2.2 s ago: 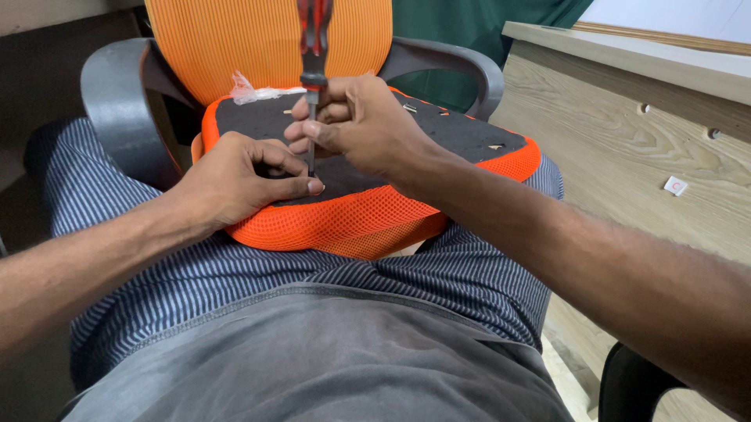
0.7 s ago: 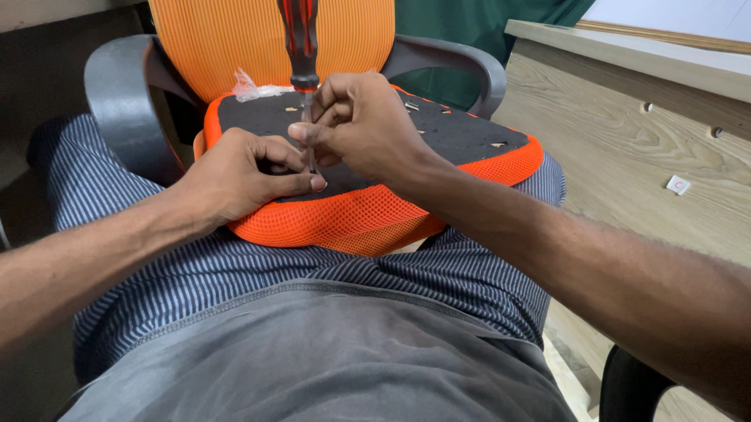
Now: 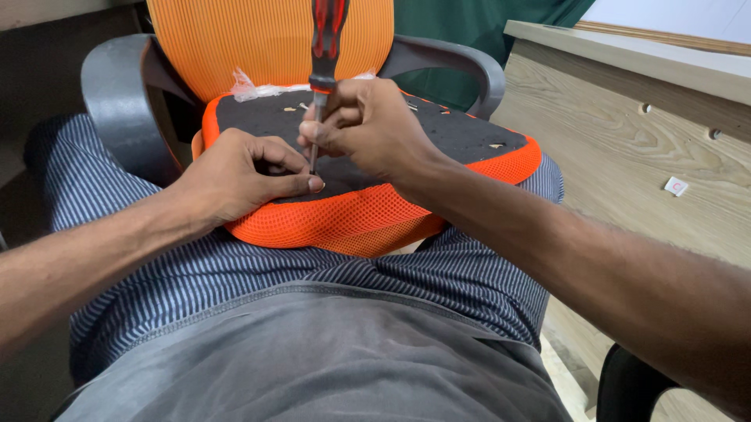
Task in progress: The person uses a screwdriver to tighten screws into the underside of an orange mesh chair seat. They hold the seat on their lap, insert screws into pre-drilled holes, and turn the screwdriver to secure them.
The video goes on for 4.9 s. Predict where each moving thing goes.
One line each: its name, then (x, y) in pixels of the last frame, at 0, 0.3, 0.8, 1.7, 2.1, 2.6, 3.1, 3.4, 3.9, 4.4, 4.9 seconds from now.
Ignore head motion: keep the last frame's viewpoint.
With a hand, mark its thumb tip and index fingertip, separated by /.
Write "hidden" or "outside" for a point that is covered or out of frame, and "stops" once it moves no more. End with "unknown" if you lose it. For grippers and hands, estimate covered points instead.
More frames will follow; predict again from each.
right hand: (309, 128)/(309, 123) (306, 130)/(307, 122) (309, 123)/(308, 124) (304, 121)/(302, 116) (310, 129)/(317, 130) (306, 121)/(307, 119) (313, 117)/(306, 112) (312, 123)/(320, 124) (298, 126)/(311, 126) (310, 126)/(307, 118) (321, 68)/(303, 88)

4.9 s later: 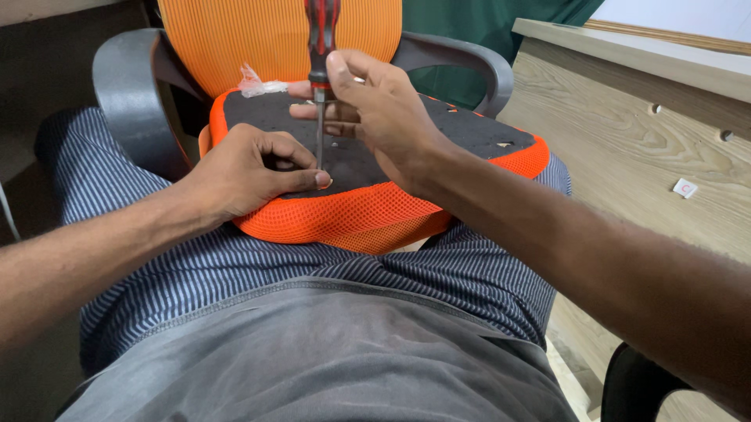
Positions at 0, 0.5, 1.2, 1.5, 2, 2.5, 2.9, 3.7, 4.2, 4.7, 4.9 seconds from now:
red and black screwdriver: (320, 73) (330, 67) (328, 67) (329, 63) (342, 62) (324, 57) (328, 62) (325, 62) (318, 63) (406, 59) (445, 103)
small metal screw: (319, 170) (323, 172) (320, 184) (323, 184) (321, 181) (320, 182) (319, 183) (318, 181) (318, 185) stops
left hand: (326, 180)/(321, 184) (327, 184)/(321, 186) (326, 171)/(325, 172) (327, 170)/(328, 171) (325, 161)/(329, 160) (320, 164)/(329, 163) (318, 166)/(331, 165) (317, 156)/(330, 156) (318, 162)/(328, 163) (312, 162)/(328, 159) (318, 160)/(331, 152)
right hand: (332, 65)/(313, 86) (322, 78)/(329, 80) (304, 77)/(317, 75) (319, 63)/(306, 58) (310, 78)/(327, 72) (317, 72)/(311, 60) (309, 74)/(324, 74) (315, 57)/(300, 62) (306, 82)/(302, 84) (390, 59)/(386, 76) (440, 85)/(429, 98)

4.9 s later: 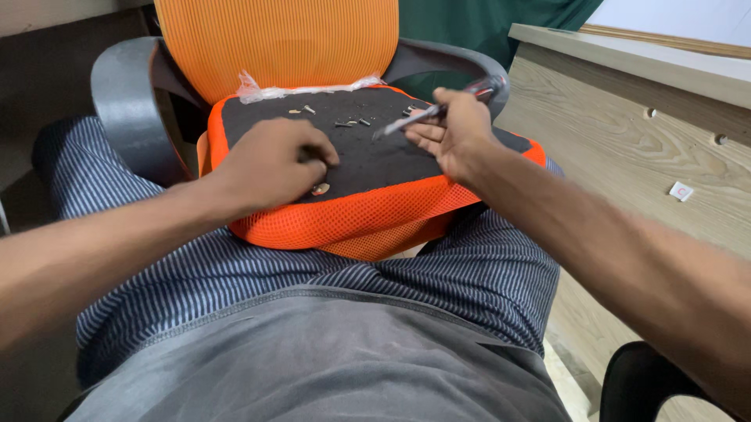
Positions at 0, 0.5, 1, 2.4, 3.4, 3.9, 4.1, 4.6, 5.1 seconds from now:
red and black screwdriver: (444, 108) (435, 111) (473, 119) (570, 121) (449, 126) (447, 121) (430, 85) (345, 71) (329, 78)
orange mesh chair seat with black underside: (371, 162) (371, 162) (364, 168) (387, 198) stops
small metal screw: (341, 124) (341, 124) (341, 124) (341, 124) (385, 126) (314, 140) (273, 149) hidden hidden
left hand: (319, 165)/(331, 157) (342, 140)/(335, 131) (301, 145)/(279, 134) (278, 170)/(228, 195) (371, 141)/(376, 138) (284, 155)/(287, 148) (260, 164)/(267, 152) (263, 165)/(269, 150) (252, 162)/(249, 152)
right hand: (438, 91)/(428, 103) (431, 96)/(426, 114) (455, 105)/(462, 124) (549, 117)/(563, 138) (441, 136)/(457, 134) (439, 132)/(454, 131) (420, 100)/(437, 115) (333, 65)/(334, 75) (314, 99)/(317, 119)

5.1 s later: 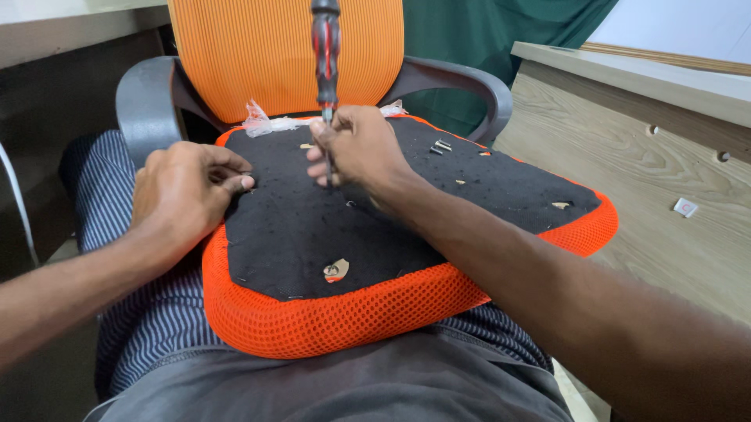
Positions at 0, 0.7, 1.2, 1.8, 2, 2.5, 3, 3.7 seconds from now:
red and black screwdriver: (327, 100) (280, 85) (279, 87) (275, 88) (271, 86) (265, 83) (260, 84) (259, 84)
left hand: (249, 182)/(245, 172) (248, 184)/(225, 169) (247, 183)/(231, 172) (249, 183)/(246, 172) stops
right hand: (312, 120)/(315, 140) (243, 128)/(258, 128) (247, 133)/(267, 122) (245, 137)/(271, 127) (243, 139)/(269, 129) (248, 127)/(253, 127) (236, 132)/(261, 135) (247, 127)/(250, 128)

